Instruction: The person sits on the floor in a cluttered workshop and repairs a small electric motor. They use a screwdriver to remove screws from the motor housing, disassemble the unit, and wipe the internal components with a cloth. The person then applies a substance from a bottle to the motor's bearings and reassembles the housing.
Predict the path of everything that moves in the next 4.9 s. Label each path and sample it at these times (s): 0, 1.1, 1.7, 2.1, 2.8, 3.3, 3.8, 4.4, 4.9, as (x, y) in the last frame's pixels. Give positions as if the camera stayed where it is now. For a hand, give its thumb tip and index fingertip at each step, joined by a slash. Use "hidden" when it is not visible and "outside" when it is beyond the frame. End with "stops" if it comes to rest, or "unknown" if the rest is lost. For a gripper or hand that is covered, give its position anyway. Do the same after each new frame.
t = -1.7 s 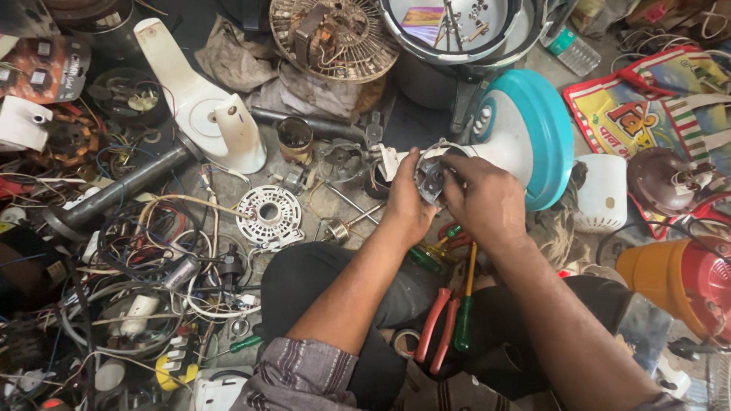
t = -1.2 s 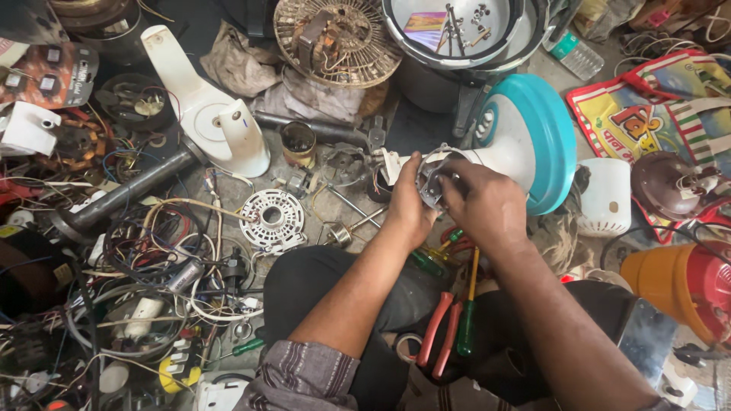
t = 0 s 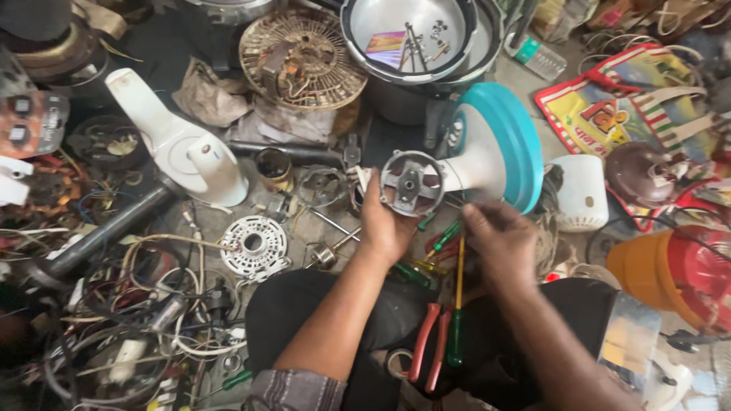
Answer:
round metal motor end cover: (411, 184) (425, 191) (432, 194) (430, 199) (491, 245) (543, 239) (521, 254) (504, 266) (477, 269)
left hand: (375, 172)/(410, 163) (390, 179)/(420, 172) (398, 179)/(423, 173) (397, 180)/(427, 173) (445, 213)/(487, 211) (523, 192)/(549, 189) (474, 228)/(502, 221) (463, 240)/(499, 241) (439, 242)/(472, 240)
right hand: (467, 213)/(468, 207) (429, 185)/(426, 172) (433, 185)/(436, 175) (433, 188)/(438, 179) (519, 242)/(523, 225) (601, 253)/(607, 243) (555, 255)/(564, 251) (526, 267)/(532, 245) (497, 270)/(501, 255)

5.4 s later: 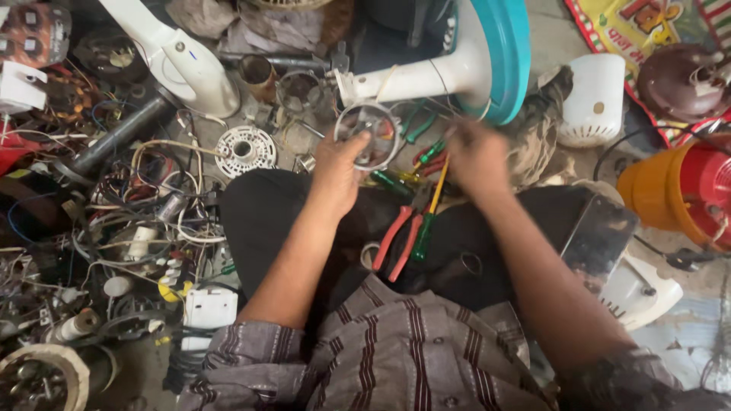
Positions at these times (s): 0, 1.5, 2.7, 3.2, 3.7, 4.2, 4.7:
round metal motor end cover: (368, 136) (354, 128) (359, 130) (397, 169) (346, 152) (352, 159) (359, 160)
small yellow screwdriver: (410, 178) (371, 135) (402, 114) (426, 147) (450, 179) (448, 172) (412, 173)
left hand: (367, 137)/(366, 117) (355, 128)/(347, 108) (360, 130)/(355, 111) (382, 168)/(384, 137) (347, 154)/(340, 131) (345, 150)/(346, 135) (348, 151)/(351, 138)
right hand: (442, 144)/(442, 134) (374, 137)/(371, 121) (398, 123)/(408, 129) (412, 144)/(393, 142) (436, 159)/(434, 159) (430, 161)/(425, 151) (402, 153)/(402, 143)

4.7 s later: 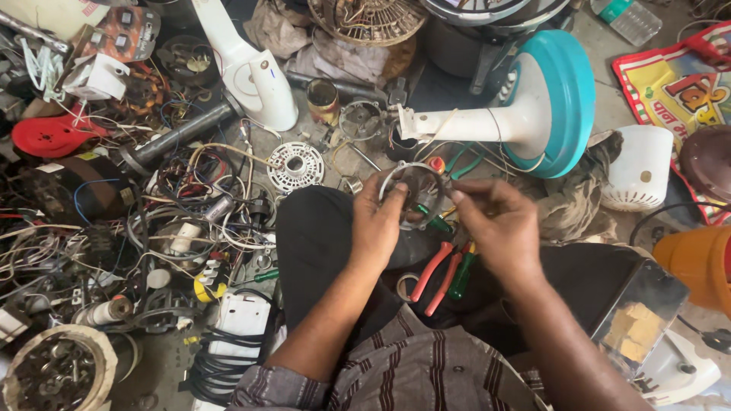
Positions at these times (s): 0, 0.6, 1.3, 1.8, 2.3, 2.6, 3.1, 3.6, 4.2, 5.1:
round metal motor end cover: (411, 195) (411, 190) (418, 187) (417, 186) (419, 188) (421, 190) (420, 188) (422, 193) (423, 190) (435, 196)
small yellow screwdriver: (471, 217) hidden hidden hidden hidden hidden (446, 206) (452, 216) (439, 210) (458, 216)
left hand: (403, 185)/(407, 173) (410, 186)/(410, 169) (422, 191)/(418, 169) (426, 195)/(418, 164) (425, 202)/(421, 165) (427, 204)/(422, 168) (429, 199)/(422, 167) (428, 199)/(422, 171) (428, 200)/(423, 173) (445, 207)/(437, 177)
right hand: (458, 196)/(459, 186) (425, 186)/(421, 173) (428, 185)/(430, 172) (430, 185)/(435, 175) (431, 184)/(438, 175) (427, 186)/(439, 176) (433, 186)/(438, 175) (441, 187)/(446, 176) (435, 192)/(438, 173) (449, 197)/(457, 183)

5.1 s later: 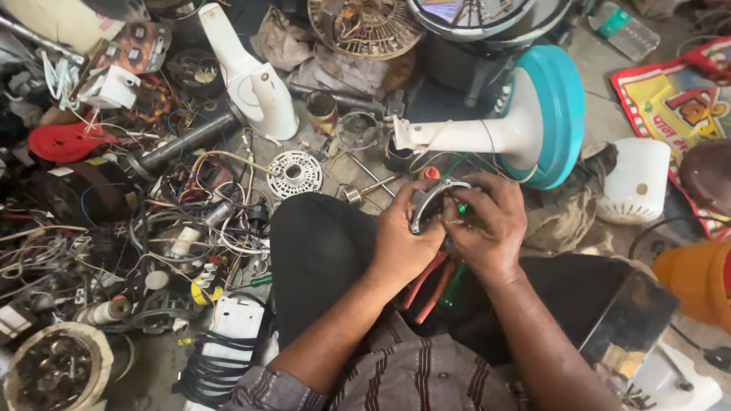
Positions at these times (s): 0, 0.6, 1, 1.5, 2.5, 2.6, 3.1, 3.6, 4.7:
round metal motor end cover: (435, 203) (455, 212) (444, 217) (438, 209) (439, 210) (437, 212) (433, 211) (407, 174) (405, 182)
small yellow screwdriver: (457, 223) (462, 226) (465, 227) (469, 230) (461, 227) (460, 226) (457, 215) (455, 206) (420, 189)
left hand: (445, 214)/(438, 185) (454, 228)/(453, 197) (445, 231)/(445, 196) (444, 225)/(441, 190) (441, 225)/(438, 190) (442, 226)/(439, 192) (438, 226)/(435, 191) (406, 175)/(402, 160) (406, 180)/(402, 167)
right hand: (449, 204)/(456, 191) (462, 209)/(476, 199) (455, 212)/(468, 205) (455, 210)/(464, 198) (454, 210)/(463, 202) (451, 208)/(463, 203) (442, 207)/(456, 199) (461, 213)/(461, 190) (420, 195)/(421, 180)

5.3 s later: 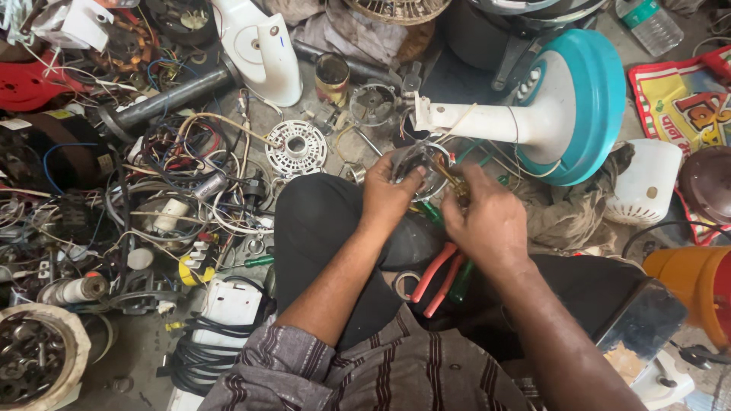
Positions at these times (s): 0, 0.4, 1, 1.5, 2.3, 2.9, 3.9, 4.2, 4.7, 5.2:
small yellow screwdriver: (453, 183) (435, 168) (429, 176) (437, 170) (432, 171) (436, 169) (439, 169) (438, 174) (438, 172) (490, 186)
left hand: (422, 169)/(418, 152) (419, 178)/(422, 159) (421, 181)/(425, 161) (425, 179)/(427, 159) (424, 176)/(427, 161) (424, 176)/(427, 159) (424, 181)/(429, 163) (427, 182)/(430, 164) (427, 183)/(430, 166) (423, 174)/(419, 155)
right hand: (448, 190)/(454, 169) (433, 172)/(436, 156) (429, 182)/(434, 158) (436, 175)/(440, 157) (433, 174)/(437, 155) (437, 172)/(439, 161) (435, 170)/(441, 159) (436, 173)/(443, 163) (437, 175)/(444, 164) (474, 192)/(477, 177)

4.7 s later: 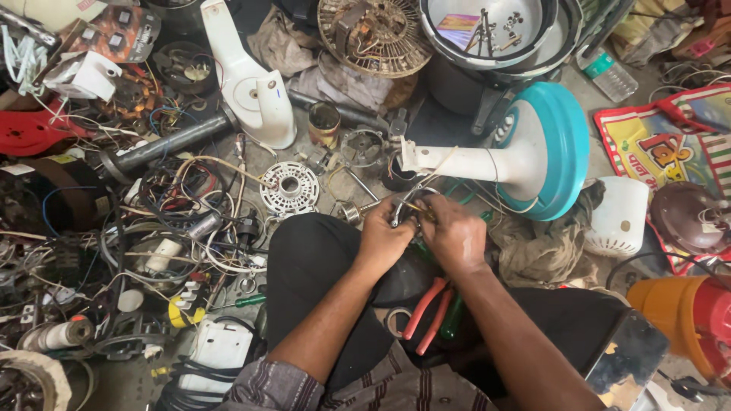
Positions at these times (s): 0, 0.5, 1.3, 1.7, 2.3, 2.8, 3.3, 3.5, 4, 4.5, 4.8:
small yellow screwdriver: (423, 209) (471, 222) (443, 227) (437, 222) (438, 223) (443, 228) (440, 224) (441, 225) (443, 226) (440, 236) (439, 229)
left hand: (413, 219)/(415, 203) (409, 211)/(404, 193) (411, 208)/(408, 198) (413, 208)/(410, 196) (414, 209)/(412, 194) (416, 212)/(414, 195) (413, 218)/(416, 195) (412, 218)/(416, 197) (409, 222)/(413, 196) (411, 221)/(415, 200) (411, 223)/(418, 201)
right hand: (422, 212)/(428, 202) (456, 227)/(459, 213) (445, 241)/(439, 215) (445, 242)/(437, 218) (444, 241)/(436, 214) (442, 232)/(445, 218) (440, 228)/(448, 221) (442, 228)/(449, 222) (440, 227)/(445, 222) (439, 226)/(440, 235) (440, 233)/(443, 226)

